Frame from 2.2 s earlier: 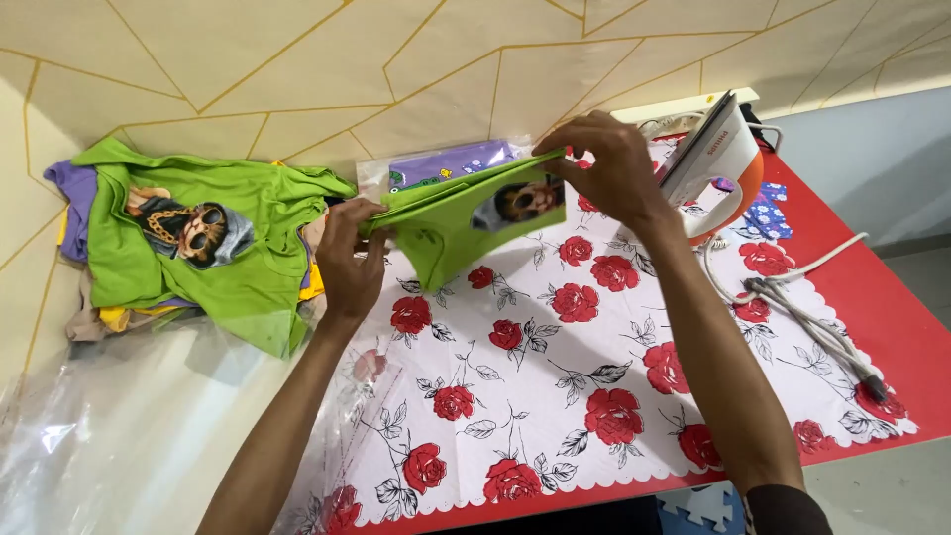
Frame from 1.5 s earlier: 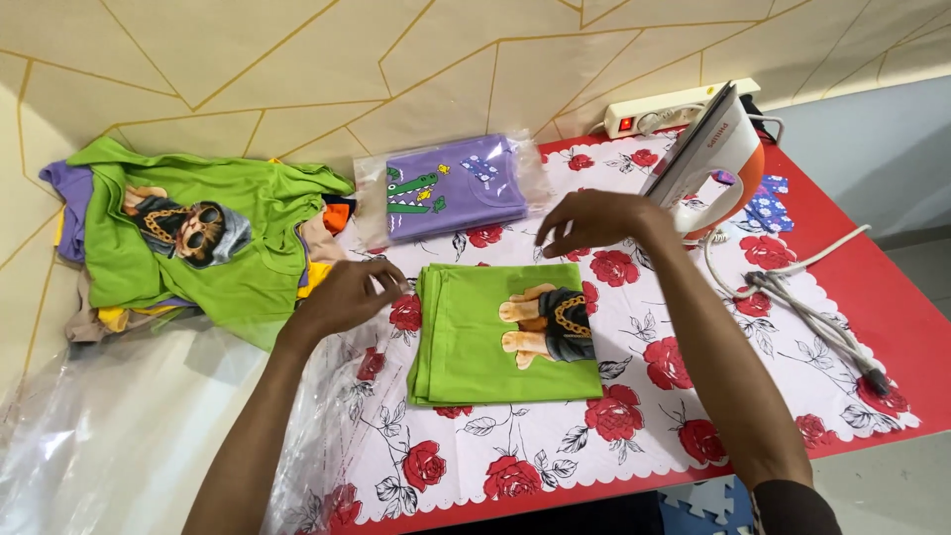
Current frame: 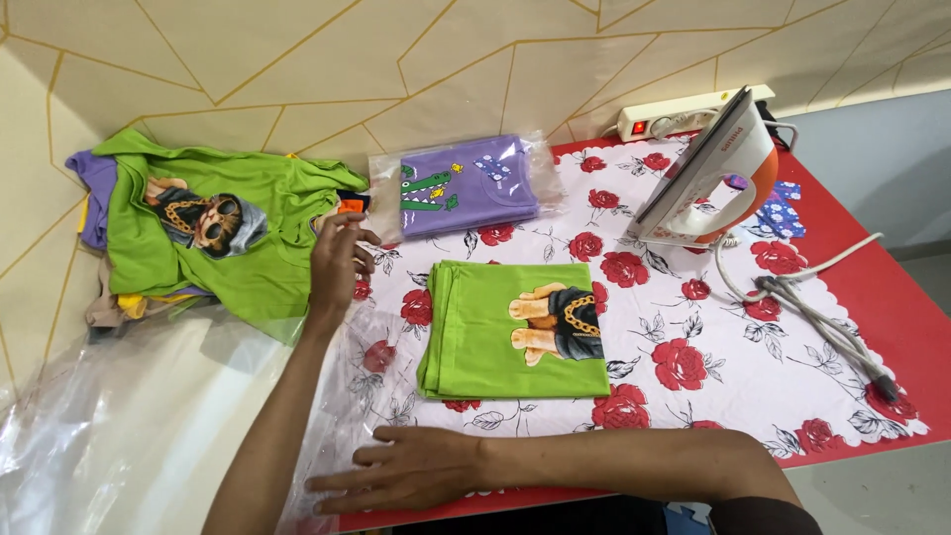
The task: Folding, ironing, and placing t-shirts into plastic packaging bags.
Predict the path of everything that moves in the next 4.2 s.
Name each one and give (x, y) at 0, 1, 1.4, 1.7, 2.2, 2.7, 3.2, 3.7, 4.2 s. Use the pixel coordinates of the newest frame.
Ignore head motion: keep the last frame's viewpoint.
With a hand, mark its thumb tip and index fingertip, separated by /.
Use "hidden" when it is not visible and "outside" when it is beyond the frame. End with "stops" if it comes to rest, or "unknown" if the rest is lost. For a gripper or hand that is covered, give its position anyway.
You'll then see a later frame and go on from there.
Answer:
left hand: (356, 226)/(365, 219) (363, 227)/(376, 225) (372, 355)/(375, 337) (391, 343)/(394, 321) (450, 286)/(458, 265) (450, 264)/(447, 260) (447, 271)/(460, 253) (466, 322)/(461, 269) (465, 322)/(454, 263)
right hand: (363, 498)/(320, 508) (372, 495)/(343, 488) (369, 483)/(359, 484) (375, 478)/(384, 482) (495, 330)/(488, 330) (564, 278)/(555, 257) (571, 252)/(555, 236) (738, 120)/(805, 30) (731, 184)/(734, 190)

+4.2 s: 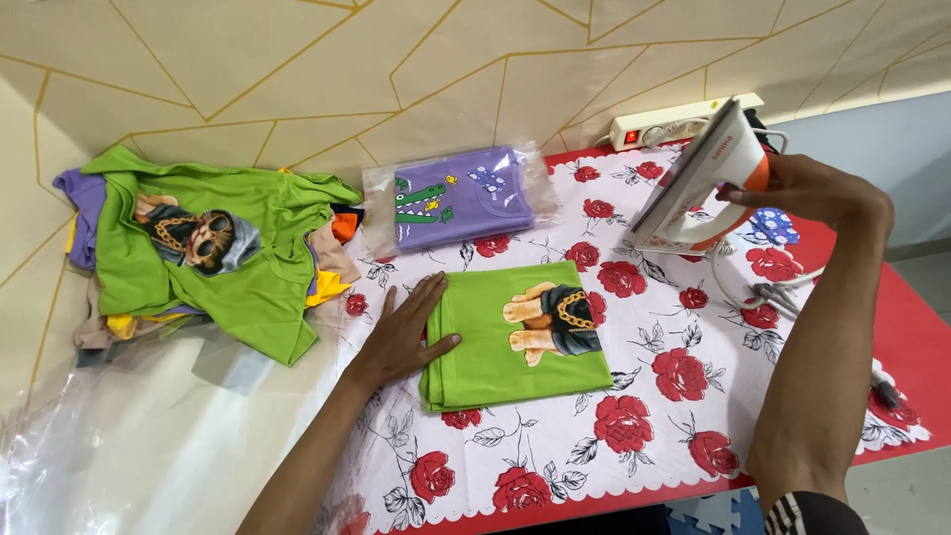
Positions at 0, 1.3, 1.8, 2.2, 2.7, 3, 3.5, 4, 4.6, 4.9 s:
white and orange iron: (703, 184) (555, 270) (541, 269) (529, 272) (526, 264) (518, 284) (516, 290) (511, 293) (516, 306) (527, 317)
left hand: (460, 338)/(447, 278) (461, 339)/(445, 283) (446, 316)/(442, 281) (440, 313)/(443, 282) (438, 317)/(443, 282) (427, 311)/(443, 281) stops
right hand: (722, 195)/(724, 200) (526, 267)/(511, 250) (508, 266)/(494, 248) (499, 268)/(487, 251) (492, 259)/(490, 238) (487, 281)/(478, 263) (484, 292)/(472, 272) (475, 294)/(466, 275) (481, 307)/(471, 292) (478, 320)/(473, 302)

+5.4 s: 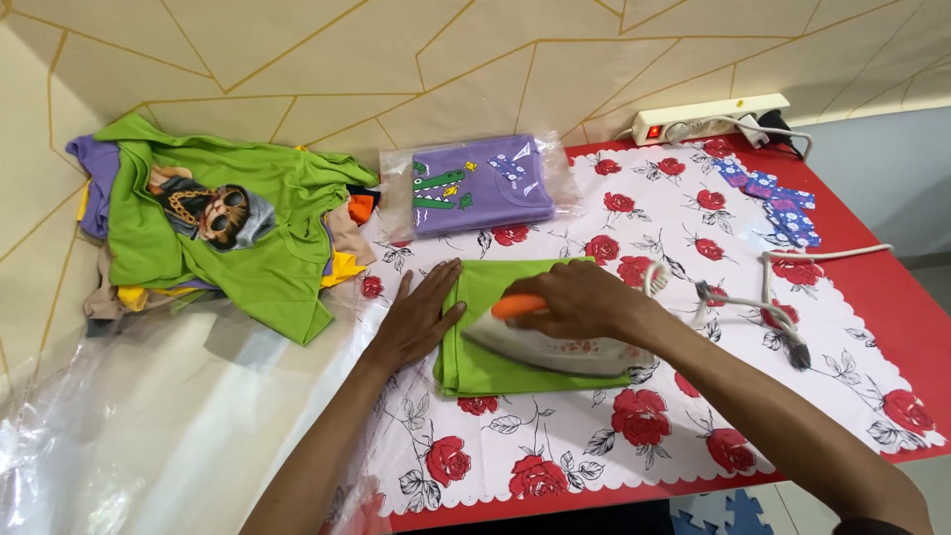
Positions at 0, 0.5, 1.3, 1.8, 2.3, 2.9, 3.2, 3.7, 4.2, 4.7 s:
white and orange iron: (560, 336) (553, 348) (543, 363) (577, 358) (576, 348) (629, 349) (606, 353) (585, 371) (600, 392) (590, 315)
right hand: (511, 322)/(504, 304) (506, 349)/(495, 331) (501, 363)/(488, 346) (531, 349)/(527, 325) (528, 342)/(521, 318) (593, 348)/(574, 319) (567, 363)/(549, 334) (549, 379)/(530, 353) (569, 412)/(545, 383) (549, 322)/(534, 296)

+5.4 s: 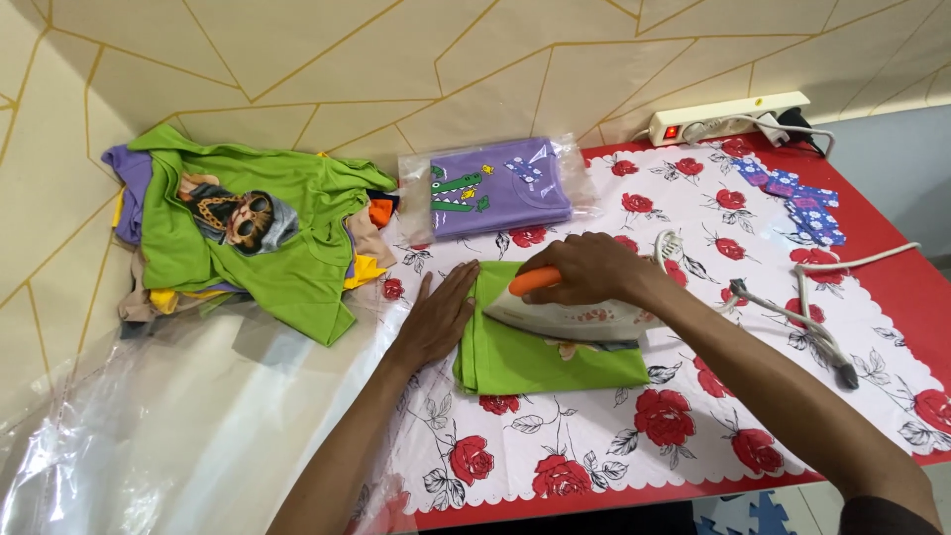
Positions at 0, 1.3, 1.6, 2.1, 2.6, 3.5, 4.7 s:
white and orange iron: (569, 305) (571, 296) (571, 293) (564, 287) (562, 278) (594, 266) (587, 272)
left hand: (474, 296)/(480, 268) (494, 317)/(480, 270) (476, 305)/(475, 260) (471, 311)/(481, 265) (473, 312)/(471, 259) (473, 311)/(480, 263) (475, 299)/(480, 269)
right hand: (527, 304)/(519, 285) (521, 290)/(519, 272) (522, 279)/(522, 263) (520, 281)/(513, 259) (516, 263)/(516, 245) (556, 247)/(553, 229) (547, 259)/(541, 241)

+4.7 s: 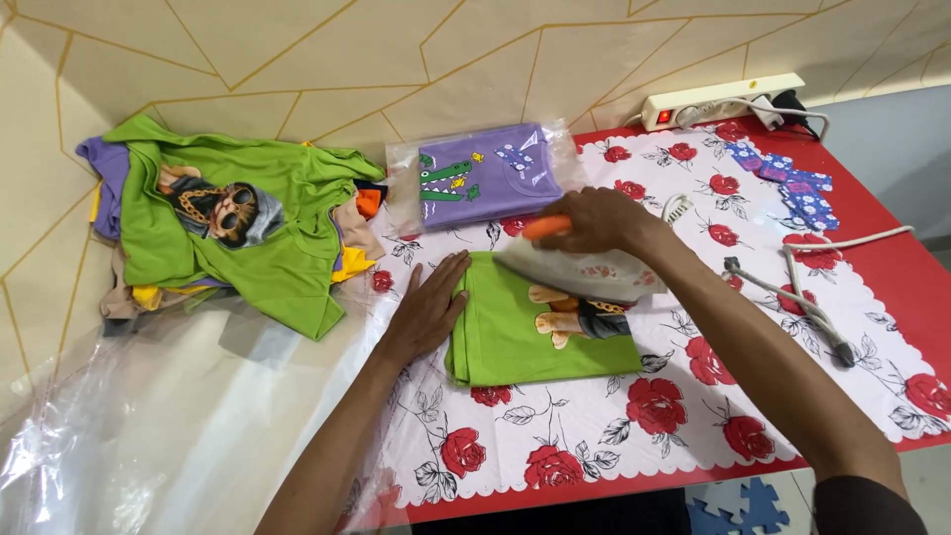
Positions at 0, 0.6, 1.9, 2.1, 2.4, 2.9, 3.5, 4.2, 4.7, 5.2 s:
white and orange iron: (580, 260) (583, 257) (608, 318) (630, 334) (639, 340) (602, 350) (585, 357) (594, 341) (635, 345) (612, 355)
right hand: (538, 248)/(532, 230) (540, 238)/(537, 219) (564, 309)/(549, 286) (596, 344)/(570, 319) (606, 351)/(578, 323) (568, 358)/(547, 332) (537, 356)/(529, 327) (537, 325)/(541, 304) (589, 343)/(566, 317) (575, 365)/(550, 336)

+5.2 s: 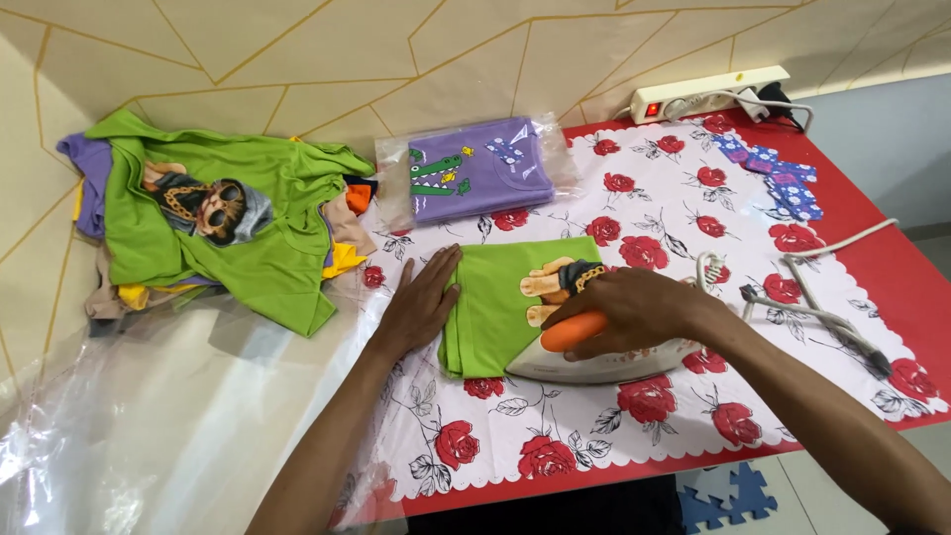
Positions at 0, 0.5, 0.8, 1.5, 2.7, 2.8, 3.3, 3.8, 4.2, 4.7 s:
white and orange iron: (602, 346) (567, 301) (569, 310) (568, 328) (541, 317) (540, 310) (544, 325) (562, 307) (559, 296) (550, 259)
right hand: (566, 357)/(541, 328) (525, 302)/(514, 280) (523, 306)/(515, 285) (527, 325)/(518, 302) (504, 330)/(492, 305) (499, 311)/(491, 289) (500, 319)/(495, 296) (511, 294)/(515, 275) (513, 298)/(506, 278) (509, 259)/(507, 236)

